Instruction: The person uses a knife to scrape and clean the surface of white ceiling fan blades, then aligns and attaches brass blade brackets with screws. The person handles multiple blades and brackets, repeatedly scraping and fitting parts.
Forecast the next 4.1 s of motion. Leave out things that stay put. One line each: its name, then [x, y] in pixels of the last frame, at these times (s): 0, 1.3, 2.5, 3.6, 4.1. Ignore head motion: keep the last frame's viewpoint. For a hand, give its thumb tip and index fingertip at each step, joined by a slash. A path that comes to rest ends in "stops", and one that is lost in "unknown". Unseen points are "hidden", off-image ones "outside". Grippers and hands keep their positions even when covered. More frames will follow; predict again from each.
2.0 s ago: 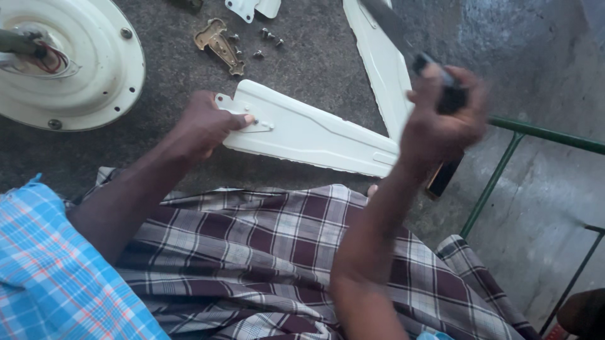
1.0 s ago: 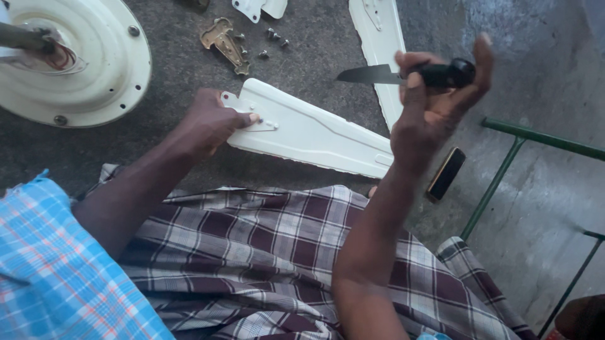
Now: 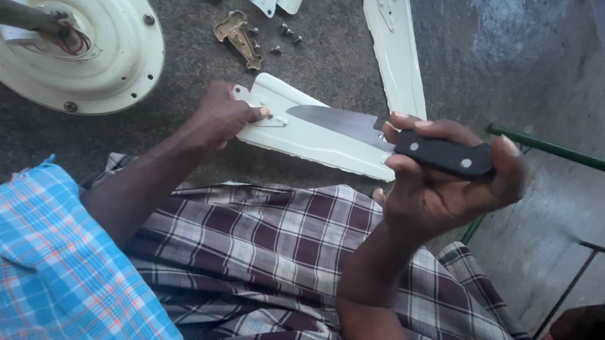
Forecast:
black-handled knife: [389, 140] [372, 142] [345, 144] [355, 141] [370, 122]
right hand: [387, 155]/[494, 152] [371, 168]/[459, 159] [361, 192]/[417, 153] [364, 153]/[423, 141] [364, 133]/[462, 108]

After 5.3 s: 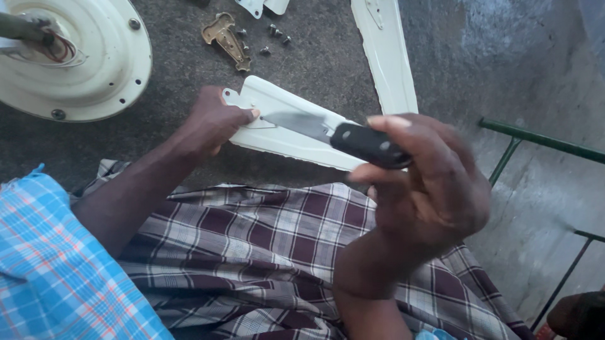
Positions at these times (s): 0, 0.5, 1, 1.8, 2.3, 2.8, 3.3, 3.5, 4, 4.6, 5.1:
black-handled knife: [334, 133] [343, 135] [352, 128] [352, 135] [339, 140] [346, 139] [340, 138] [344, 132] [350, 136] [337, 131] [336, 135]
right hand: [360, 162]/[390, 133] [389, 155]/[404, 136] [371, 133]/[433, 105] [401, 166]/[427, 119] [369, 184]/[401, 135] [398, 158]/[415, 135] [372, 163]/[402, 130] [370, 153]/[419, 119] [377, 159]/[403, 125] [360, 159]/[383, 138] [351, 148]/[389, 139]

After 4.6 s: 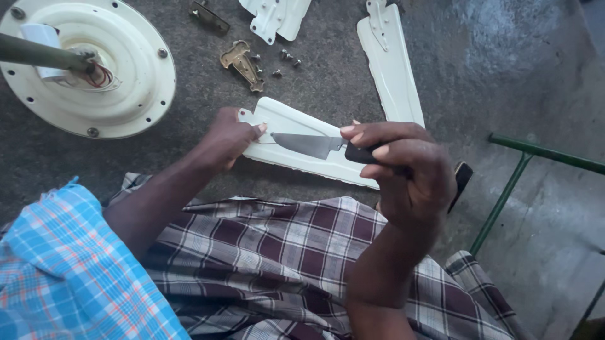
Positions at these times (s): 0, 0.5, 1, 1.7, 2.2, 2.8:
right hand: [363, 172]/[384, 153] [354, 162]/[390, 154] [355, 160]/[393, 145] [360, 156]/[391, 144] [352, 168]/[385, 152] [350, 167]/[387, 147]

